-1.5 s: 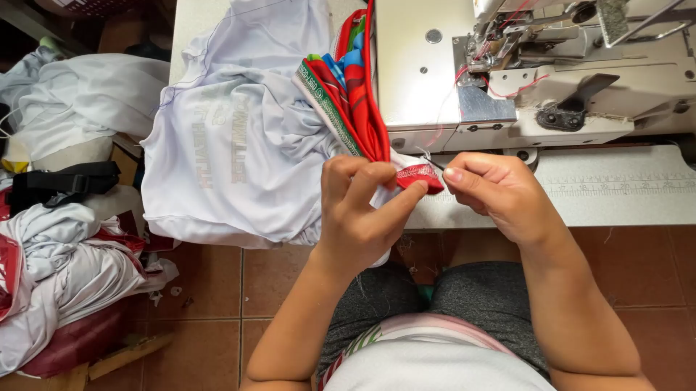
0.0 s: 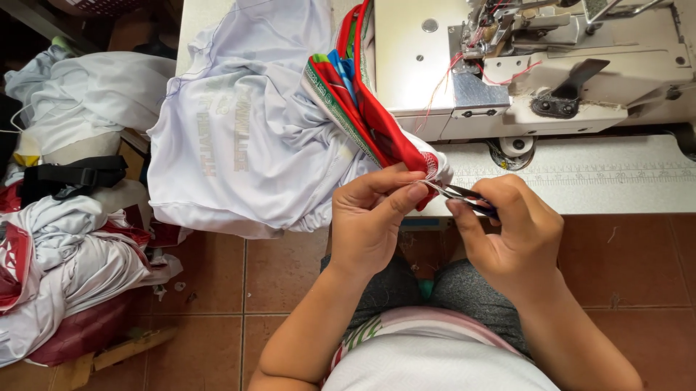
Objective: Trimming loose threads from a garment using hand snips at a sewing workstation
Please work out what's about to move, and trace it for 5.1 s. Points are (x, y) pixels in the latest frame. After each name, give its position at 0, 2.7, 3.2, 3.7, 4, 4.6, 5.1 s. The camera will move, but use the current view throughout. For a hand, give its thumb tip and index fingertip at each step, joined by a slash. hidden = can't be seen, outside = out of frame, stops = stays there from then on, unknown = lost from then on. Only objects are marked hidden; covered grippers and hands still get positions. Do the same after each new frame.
white jersey with red hem and lettering: (277, 136) (361, 318) stops
white jersey with red hem and green-blue print: hidden (269, 366) (264, 277) (315, 155) (292, 153) (304, 160) (297, 166)
blue thread snips: (468, 199) hidden (648, 13) stops
left hand: (419, 193)/(417, 178) (263, 176)/(258, 138) (302, 32)/(291, 5) unknown
right hand: (455, 202)/(475, 196) (627, 2)/outside (502, 356)/(514, 345) (475, 176)/(470, 171) (482, 205)/(465, 199) (474, 189)/(466, 188) (486, 193)/(481, 178)

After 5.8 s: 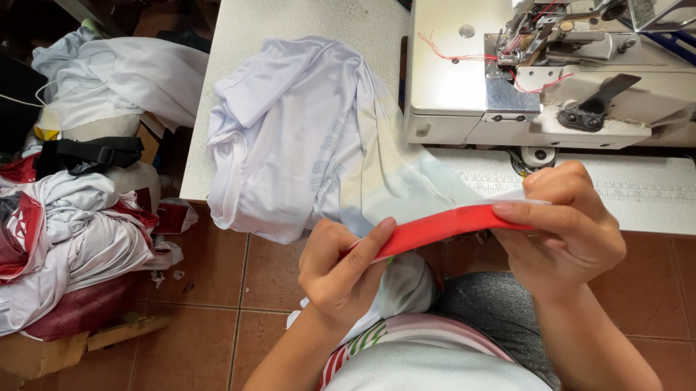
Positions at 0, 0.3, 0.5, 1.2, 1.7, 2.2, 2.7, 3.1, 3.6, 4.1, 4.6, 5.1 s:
white jersey with red hem and green-blue print: (332, 152) (338, 145) (340, 132) (388, 140) (390, 145) (391, 141) (384, 138) (366, 140) (359, 157) (372, 131) (385, 147) (403, 143)
left hand: (382, 235)/(381, 222) (363, 221)/(376, 216) (411, 130)/(416, 127) (486, 16)/(474, 17) (483, 12)/(466, 16) (482, 5)/(464, 8) outside (438, 212)/(463, 178) (382, 253)/(374, 255) (431, 240)/(465, 229) (484, 69)/(499, 29) (485, 62)/(500, 22)
right hand: (492, 214)/(502, 208) (490, 209)/(497, 205) (478, 192)/(483, 179) (516, 118)/(510, 134) (514, 114)/(506, 140) (505, 120)/(514, 150) (493, 154)/(486, 165) (412, 297)/(414, 297) (465, 192)/(447, 150) (477, 248)/(466, 241) (482, 252)/(466, 242) (489, 244)/(476, 237)

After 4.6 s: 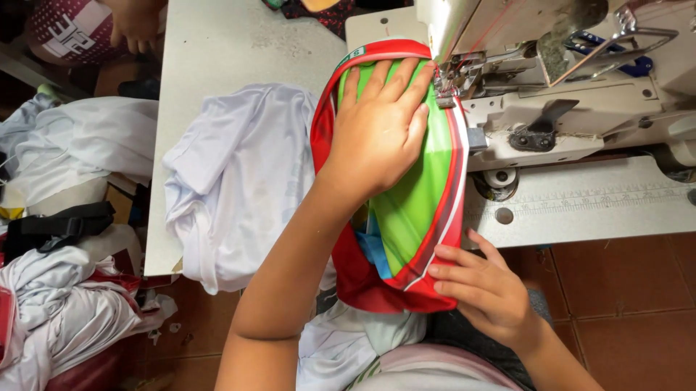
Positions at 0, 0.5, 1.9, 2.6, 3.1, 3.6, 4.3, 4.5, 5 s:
white jersey with red hem and green-blue print: (337, 201) (353, 197) (352, 169) (350, 162) (327, 173) (292, 185) (279, 249) (314, 232) (359, 203)
left hand: (423, 108)/(430, 66) (422, 101)/(431, 59) (425, 43)/outside outside (386, 263)/(372, 244) (205, 274)/(200, 253) outside outside (425, 99)/(434, 67)
right hand: (454, 296)/(436, 287) (456, 292)/(442, 286) (470, 200)/(448, 196) (460, 155)/(453, 154) (453, 167)/(445, 160) (437, 156)/(425, 142) (344, 372)/(328, 358) outside/(403, 380) (444, 329)/(429, 323)

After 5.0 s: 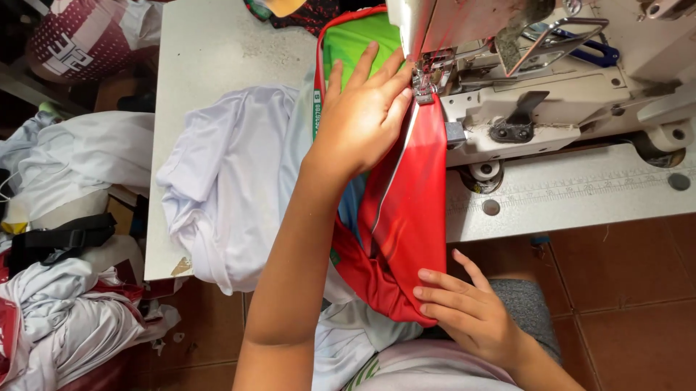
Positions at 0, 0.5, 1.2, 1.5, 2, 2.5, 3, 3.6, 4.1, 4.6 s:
white jersey with red hem and green-blue print: (348, 195) (347, 194) (351, 190) (351, 189) (350, 182) (349, 181) (345, 176) (343, 168) (343, 156) (338, 163)
left hand: (406, 93)/(414, 64) (398, 102)/(414, 63) (394, 96)/(413, 67) (395, 92)/(410, 72) (394, 75)/(402, 62) (398, 59)/(402, 49) (406, 55)/(396, 52) (400, 41)/(397, 24) unknown
right hand: (435, 314)/(421, 310) (457, 340)/(440, 334) (462, 336)/(446, 336) (462, 331)/(447, 330) (469, 317)/(445, 310) (461, 296)/(444, 291) (458, 275)/(441, 271) (458, 250)/(438, 245) (453, 233)/(436, 223) (454, 216)/(435, 211)

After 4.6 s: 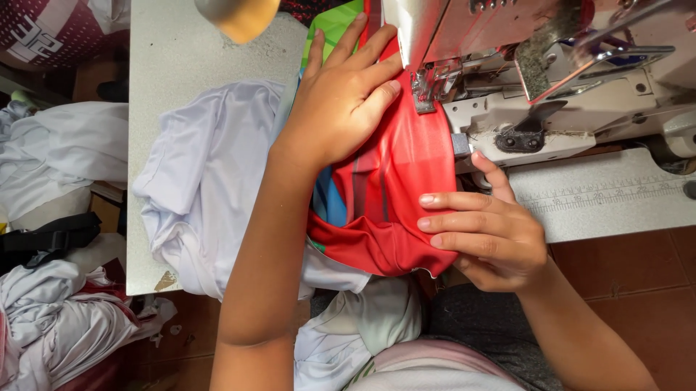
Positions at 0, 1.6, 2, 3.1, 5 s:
white jersey with red hem and green-blue print: (326, 185) (305, 180) (285, 211) (305, 208) (329, 170)
left hand: (393, 85)/(404, 70) outside/(310, 14) (217, 285)/(226, 271) (311, 382)/(351, 330) (399, 36)/(397, 2)
right hand: (456, 253)/(434, 243) (443, 181)/(427, 172) (438, 174)/(429, 156) (446, 295)/(423, 291) (449, 178)/(435, 174)

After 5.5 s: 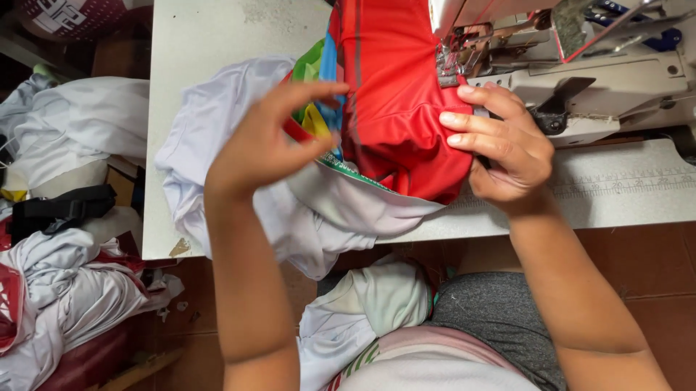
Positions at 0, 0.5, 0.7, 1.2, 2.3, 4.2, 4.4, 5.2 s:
white jersey with red hem and green-blue print: (332, 157) (274, 206) (272, 273) (343, 230) (355, 183) (348, 136) (325, 150) (296, 242)
left hand: (336, 128)/(339, 94) outside/(39, 327) outside outside/(301, 347) (410, 79)/(435, 43) unknown
right hand: (466, 159)/(453, 141) (449, 161)/(428, 120) (365, 311)/(354, 277) (457, 369)/(446, 351) (462, 295)/(443, 287) (458, 153)/(447, 147) (454, 170)/(446, 166) (396, 378)/(386, 365)

